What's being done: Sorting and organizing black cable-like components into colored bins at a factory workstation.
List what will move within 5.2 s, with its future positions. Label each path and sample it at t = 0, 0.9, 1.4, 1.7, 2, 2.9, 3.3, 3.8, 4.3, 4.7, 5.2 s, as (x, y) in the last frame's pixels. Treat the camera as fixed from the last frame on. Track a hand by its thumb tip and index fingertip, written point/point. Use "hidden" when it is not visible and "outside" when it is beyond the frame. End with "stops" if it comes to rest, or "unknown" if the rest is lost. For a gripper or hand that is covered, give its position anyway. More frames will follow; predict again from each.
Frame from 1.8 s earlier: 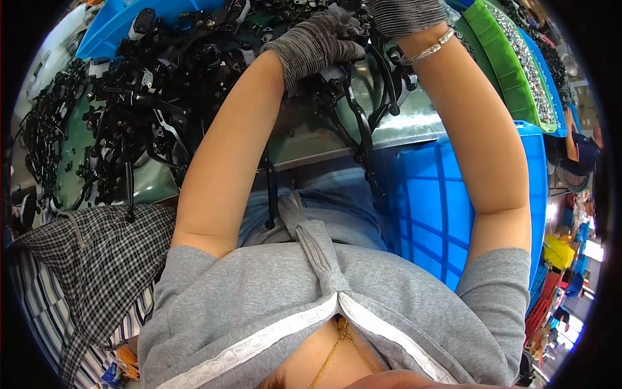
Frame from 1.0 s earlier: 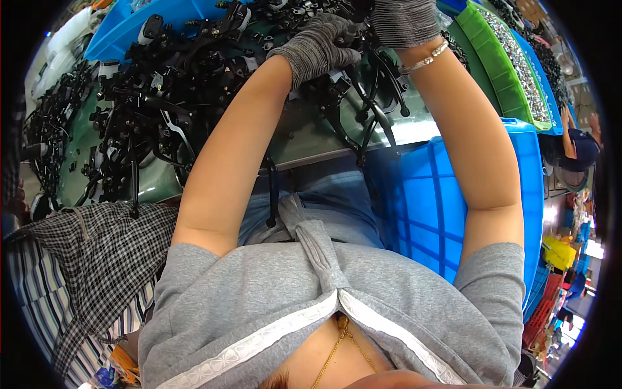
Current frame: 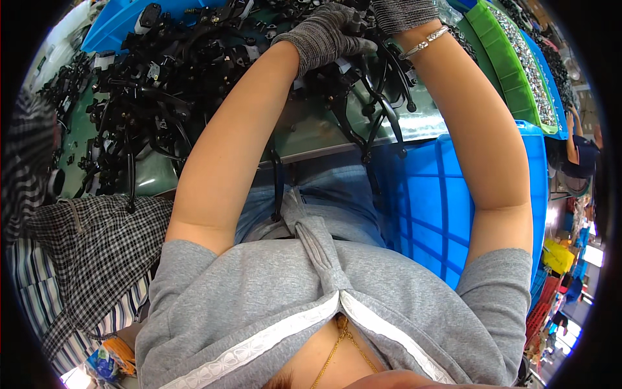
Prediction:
black brake lever assembly: hidden hidden hidden hidden (380, 51) (383, 67) (394, 53) (393, 51) (397, 49) stops
left hand: (374, 51)/(381, 41) (375, 48)/(382, 39) (375, 46)/(363, 39) (333, 13)/(311, 4) (403, 39)/(388, 27) (393, 45)/(388, 36) (405, 36)/(384, 23) (404, 45)/(386, 30) (409, 45)/(388, 33) (408, 47)/(392, 33) (411, 48)/(397, 33)

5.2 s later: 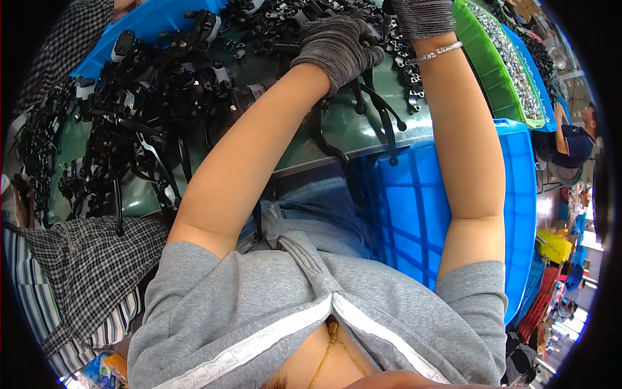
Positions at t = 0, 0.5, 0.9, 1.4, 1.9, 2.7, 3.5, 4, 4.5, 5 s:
electric screwdriver: (373, 8) (368, 10) hidden hidden hidden (370, 21) (364, 17) (407, 11) (374, 15) (384, 15)
left hand: (380, 56)/(366, 41) (376, 58)/(357, 44) (374, 54)/(359, 36) (382, 53)/(354, 26) (384, 54)/(359, 34) (373, 65)/(363, 44) (375, 63)/(360, 43) (376, 61)/(358, 41) (376, 63)/(355, 48) (382, 52)/(368, 37)

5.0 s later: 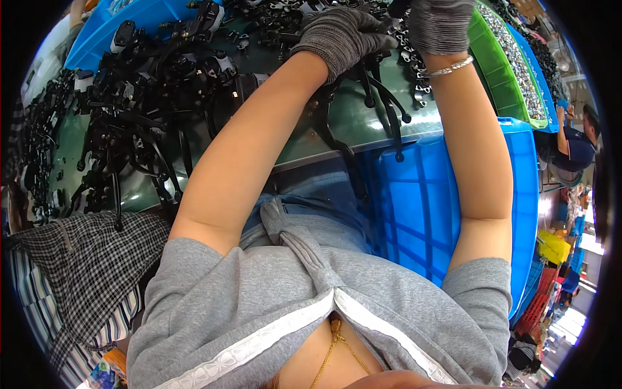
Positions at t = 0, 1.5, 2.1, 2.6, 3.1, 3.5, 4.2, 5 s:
electric screwdriver: (398, 9) outside outside outside outside outside outside hidden
black brake lever assembly: (373, 58) (385, 76) stops
left hand: (391, 46)/(376, 31) (375, 23)/(364, 3) (373, 15)/outside (380, 17)/(372, 2) (379, 18)/(369, 3) (377, 17)/(370, 5) (377, 19)/(360, 7) (388, 12)/(374, 2)

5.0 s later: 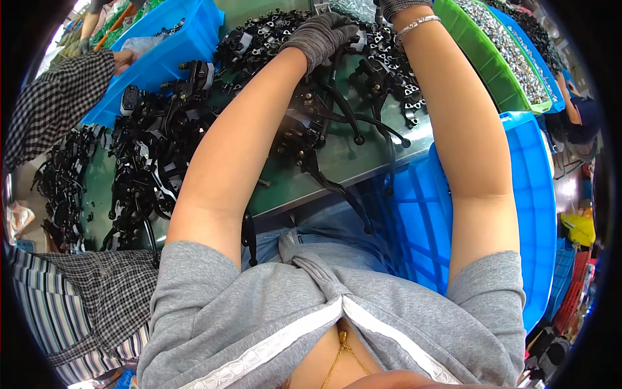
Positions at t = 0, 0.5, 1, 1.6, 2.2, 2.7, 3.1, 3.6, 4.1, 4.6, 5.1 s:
black brake lever assembly: (307, 159) (307, 159) (307, 159) (293, 154) (226, 173) (237, 166) (232, 161) (138, 134) (144, 131) (150, 130) hidden
black brake lever assembly: (326, 68) (306, 68) (306, 68) (306, 68) hidden hidden hidden (300, 70) (268, 24) (158, 95) (159, 109)
left hand: (359, 32)/(346, 24) outside (330, 216)/(327, 226) (328, 180)/(334, 197) (232, 205)/(227, 197) (251, 185)/(206, 150) (239, 195)/(206, 156) (156, 152)/(122, 133) (143, 134)/(104, 133) (146, 140)/(103, 144) (243, 171)/(213, 141)
right hand: outside outside (344, 68)/(389, 59) (345, 119)/(345, 109) (300, 97)/(307, 102) (299, 96)/(302, 99) (293, 91)/(305, 99) (296, 94)/(308, 103) (276, 82)/(278, 68) (169, 134)/(179, 109) (249, 105)/(255, 91)

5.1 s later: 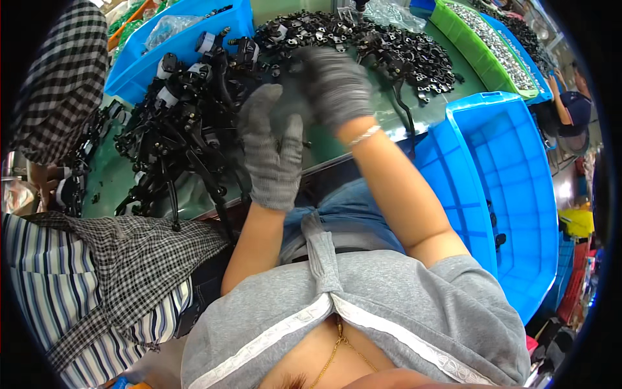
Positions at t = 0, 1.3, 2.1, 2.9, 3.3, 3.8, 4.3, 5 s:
electric screwdriver: (361, 4) hidden hidden (358, 44) (471, 19) (472, 20) (427, 7) (384, 21)
black brake lever assembly: (397, 76) (397, 76) (397, 76) (397, 76) (397, 76) (389, 83) (327, 88) (318, 88)
black brake lever assembly: (374, 51) (379, 57) (301, 92) (313, 95) (313, 96) (278, 104) stops
left hand: (303, 119)/(279, 89) (330, 54)/(305, 38) (297, 87)/(284, 81) (318, 98)/(298, 81) (341, 91)/(338, 66) (395, 96)/(400, 78) (349, 110)/(342, 82) (164, 89)/(144, 84)
right hand: (296, 75)/(301, 64) (377, 103)/(386, 69) outside outside (441, 18)/(456, 14) (451, 16)/(454, 6) (394, 18)/(408, 7) (355, 44)/(370, 31)

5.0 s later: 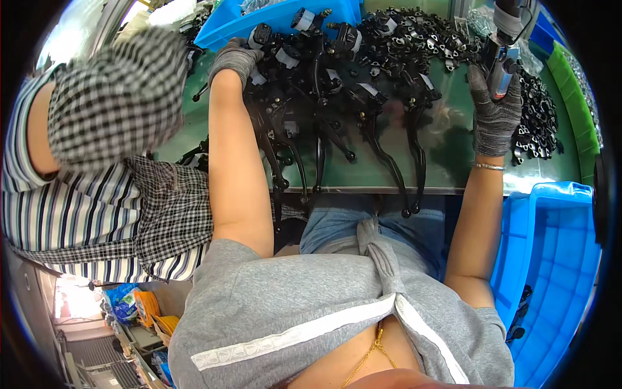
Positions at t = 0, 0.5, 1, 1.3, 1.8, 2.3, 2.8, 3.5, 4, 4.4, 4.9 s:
electric screwdriver: (502, 53) (504, 61) (494, 56) (499, 65) (510, 86) (496, 71) (487, 73) (480, 64) (465, 69) (527, 76) (523, 68)
black brake lever assembly: (414, 107) (414, 107) (414, 107) (414, 107) (414, 107) (414, 107) (414, 107) (414, 107) (414, 107) (414, 107) (420, 134)
black brake lever assembly: (313, 39) (312, 38) (313, 26) (429, 72) (464, 117) (452, 110) (449, 113) (450, 113) (451, 114) (455, 114) (463, 124)
left hand: (263, 55)/(243, 44) (295, 43)/(281, 27) (294, 5)/outside (426, 27)/(429, 15) (466, 100)/(468, 87) (470, 99)/(463, 85) (468, 102)/(462, 80) (461, 101)/(453, 83) (462, 104)/(455, 86) (469, 88)/(456, 72) (426, 101)/(420, 70)
right hand: (467, 70)/(486, 61) (470, 74)/(492, 61) (467, 70)/(485, 56) (493, 16)/(512, 10) (535, 34)/(524, 31) (510, 5)/(499, 6) outside outside outside unknown

